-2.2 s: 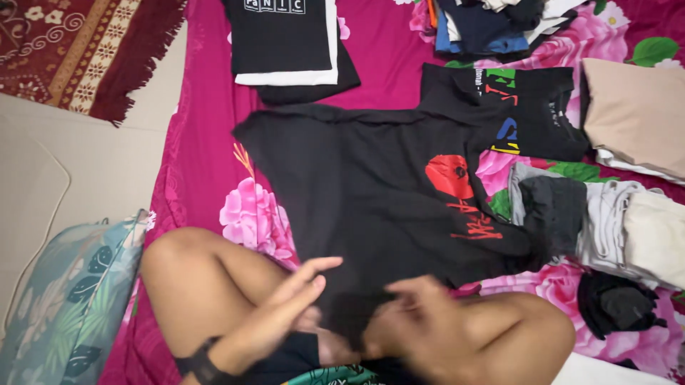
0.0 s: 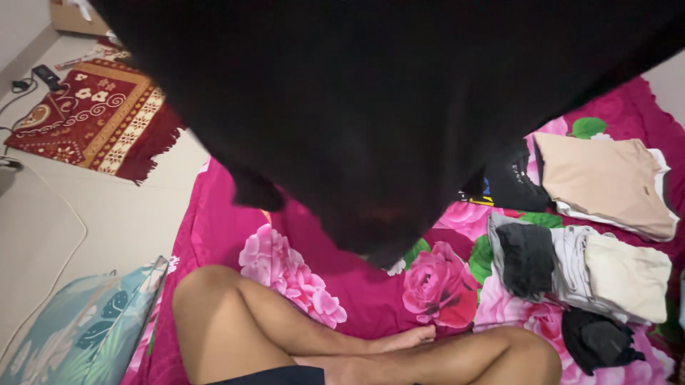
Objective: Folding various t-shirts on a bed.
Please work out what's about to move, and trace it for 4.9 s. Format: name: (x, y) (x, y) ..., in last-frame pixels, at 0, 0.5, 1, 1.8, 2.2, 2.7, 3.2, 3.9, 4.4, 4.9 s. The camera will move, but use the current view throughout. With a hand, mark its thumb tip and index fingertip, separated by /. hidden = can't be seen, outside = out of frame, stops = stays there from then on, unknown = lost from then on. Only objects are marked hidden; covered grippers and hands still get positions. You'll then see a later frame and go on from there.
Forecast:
black t-shirt with red print: hidden hidden (304, 182) (386, 217) (359, 224) (360, 217) (356, 219) (362, 221) (363, 236) (352, 226)

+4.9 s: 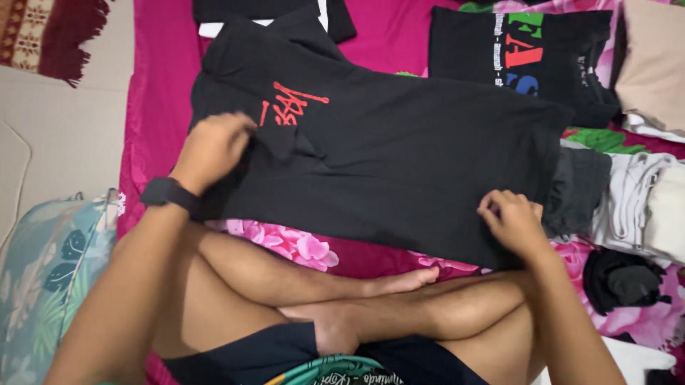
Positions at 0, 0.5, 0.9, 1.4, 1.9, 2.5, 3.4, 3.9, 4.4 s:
black t-shirt with red print: (375, 155) (385, 156) (389, 162) (390, 157) (387, 159) (399, 158) (396, 167) stops
left hand: (242, 131)/(247, 125) (223, 173)/(216, 145) (194, 185)/(189, 181) (261, 143)/(239, 103) (273, 110)/(270, 91) (258, 94)/(254, 87) (256, 140)/(239, 119) (261, 152)/(259, 132) (250, 153)/(247, 124)
right hand: (484, 211)/(488, 207) (485, 222)/(497, 210) (454, 264)/(459, 240) (337, 168)/(346, 153) (315, 138)/(333, 108) (338, 113)/(337, 104) (331, 168)/(348, 153) (330, 167)/(348, 153) (339, 169)/(355, 147)

